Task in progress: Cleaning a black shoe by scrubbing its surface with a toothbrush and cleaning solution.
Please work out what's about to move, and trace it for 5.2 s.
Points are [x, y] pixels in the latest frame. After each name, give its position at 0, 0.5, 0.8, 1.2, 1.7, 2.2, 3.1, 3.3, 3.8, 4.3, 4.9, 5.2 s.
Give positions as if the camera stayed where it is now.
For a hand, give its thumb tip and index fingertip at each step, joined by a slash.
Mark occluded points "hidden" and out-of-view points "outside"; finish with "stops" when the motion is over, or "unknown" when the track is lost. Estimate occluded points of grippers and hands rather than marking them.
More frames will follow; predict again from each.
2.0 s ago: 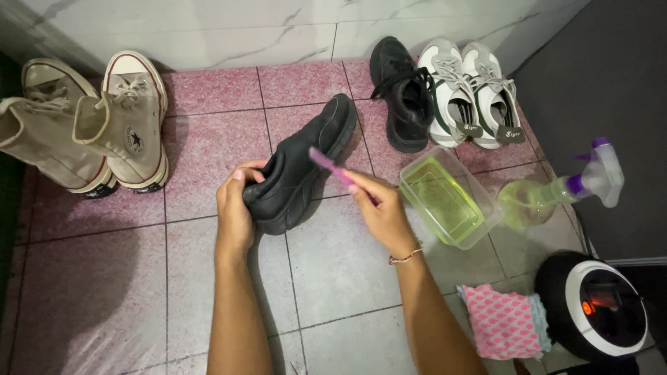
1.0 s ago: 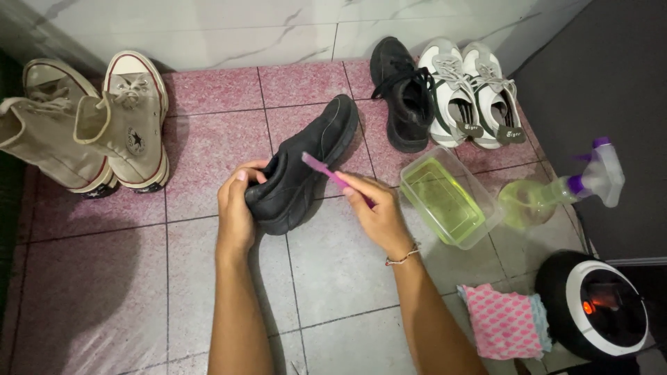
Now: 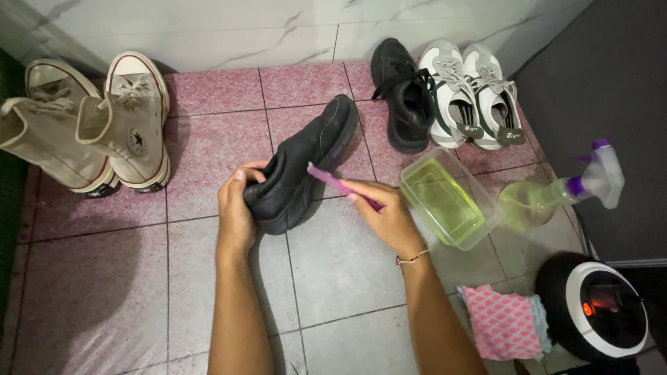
pink toothbrush: [344, 187] [340, 190] [335, 188] [338, 181] [329, 197] [329, 195] [321, 202] [320, 204] [329, 188] [342, 172] [341, 181] [347, 170]
left hand: [241, 173]/[267, 186] [246, 174]/[267, 187] [254, 178]/[272, 188] [257, 179]/[275, 190] [255, 177]/[273, 188] [251, 176]/[271, 187] [249, 175]/[270, 187] [248, 175]/[269, 186] [250, 175]/[271, 186] [249, 175]/[270, 186] [247, 174]/[270, 185] [244, 173]/[267, 188]
right hand: [350, 196]/[340, 183] [345, 199]/[335, 184] [344, 198]/[334, 184] [348, 191]/[339, 177] [339, 209]/[328, 196] [339, 206]/[330, 193] [332, 214]/[322, 201] [328, 211]/[318, 198] [336, 200]/[330, 184] [351, 186]/[344, 170] [352, 189]/[344, 172] [356, 184]/[349, 167]

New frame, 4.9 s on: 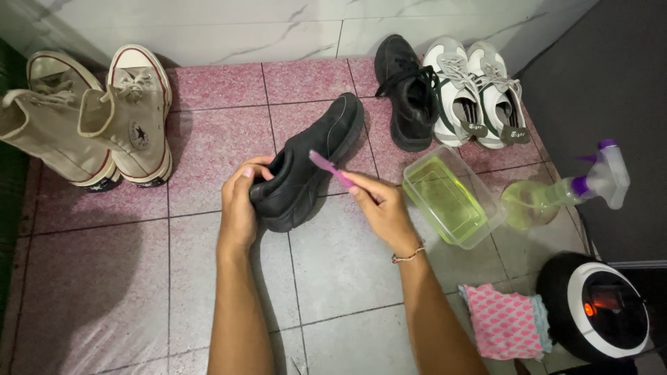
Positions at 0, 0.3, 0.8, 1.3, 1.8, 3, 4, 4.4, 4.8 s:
black slip-on shoe: [305, 164] [304, 164] [304, 163] [323, 171] [299, 160] stops
pink toothbrush: [344, 178] [350, 167] [348, 169] [359, 161] [341, 174] [343, 177] [333, 182] [333, 177] [339, 179]
left hand: [250, 170]/[272, 182] [247, 169]/[269, 184] [243, 167]/[261, 189] [304, 228]/[288, 198] [268, 191]/[247, 184] [278, 179]/[248, 171] [254, 173]/[250, 177] [256, 174]/[252, 175] [252, 173]/[250, 170]
right hand: [355, 186]/[347, 170] [359, 181]/[352, 165] [360, 181]/[351, 163] [370, 179]/[365, 160] [351, 187]/[341, 167] [350, 191]/[340, 171] [340, 196]/[329, 178] [342, 193]/[331, 172] [347, 194]/[336, 174]

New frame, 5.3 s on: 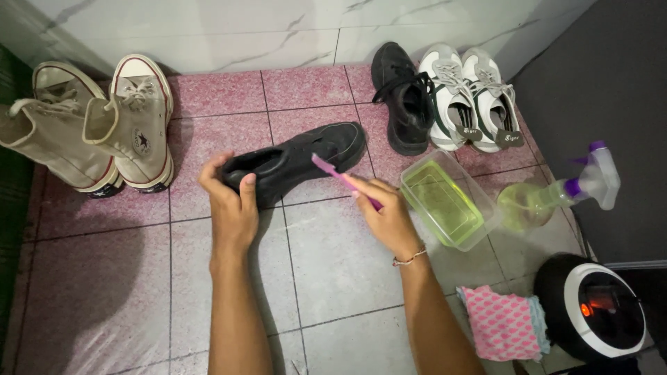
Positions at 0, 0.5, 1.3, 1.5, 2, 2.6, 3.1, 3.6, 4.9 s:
pink toothbrush: [346, 181] [345, 182] [347, 170] [336, 182] [348, 177] [353, 165] [339, 171] [347, 168] [354, 170]
left hand: [247, 174]/[222, 161] [234, 171]/[227, 155] [251, 176]/[220, 148] [242, 173]/[221, 152] [233, 169]/[204, 142] [229, 167]/[211, 145] stops
right hand: [353, 194]/[341, 176] [354, 195]/[344, 178] [358, 185]/[350, 163] [347, 195]/[336, 177] [356, 191]/[348, 171] [361, 183]/[356, 161] [349, 190]/[340, 168] [354, 184]/[348, 163] [360, 187]/[355, 166]

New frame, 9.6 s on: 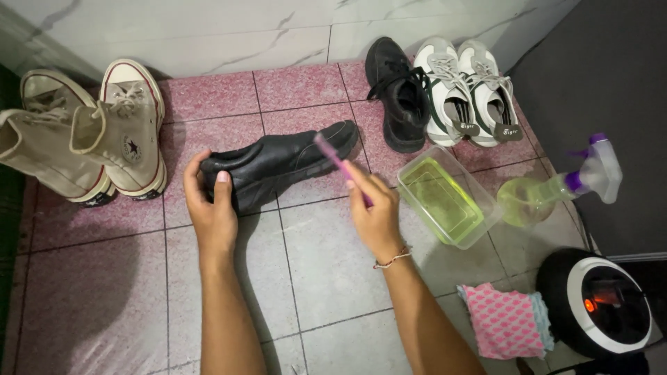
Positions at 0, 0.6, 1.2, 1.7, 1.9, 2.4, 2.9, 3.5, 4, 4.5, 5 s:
pink toothbrush: [344, 169] [354, 165] [345, 171] [345, 168] [338, 172] [331, 175] [325, 179] [333, 173] [332, 174] [345, 169] [351, 167]
left hand: [221, 171]/[204, 150] [220, 173]/[202, 151] [220, 173]/[203, 150] [220, 171]/[203, 148] [221, 171]/[204, 149] [222, 172]/[204, 149] [221, 172]/[203, 148] [205, 175]/[205, 150] [210, 180]/[211, 166] [210, 177]/[209, 162] [210, 175]/[208, 159]
right hand: [351, 185]/[343, 165] [361, 181]/[355, 159] [353, 188]/[346, 169] [352, 184]/[345, 164] [346, 187]/[338, 167] [340, 191]/[331, 173] [338, 194]/[327, 176] [345, 188]/[335, 167] [343, 188]/[333, 169] [352, 185]/[345, 163] [359, 183]/[353, 162]

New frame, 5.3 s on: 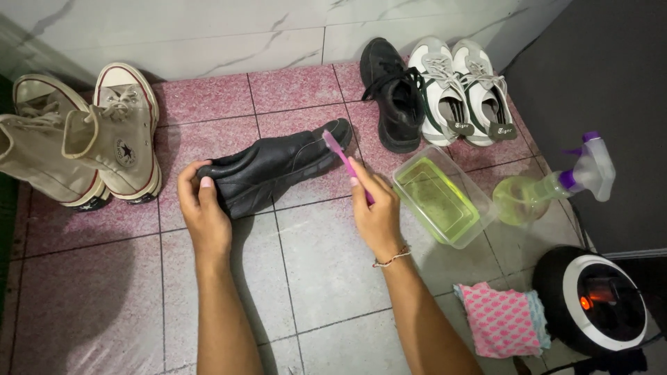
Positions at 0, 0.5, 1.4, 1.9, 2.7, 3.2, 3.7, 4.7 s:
pink toothbrush: [348, 167] [343, 168] [338, 173] [336, 172] [335, 175] [341, 171] stops
right hand: [355, 183]/[349, 160] [350, 184]/[344, 164] [344, 188]/[337, 170] [342, 188]/[334, 169] [341, 189]/[333, 170] [347, 187]/[340, 168] stops

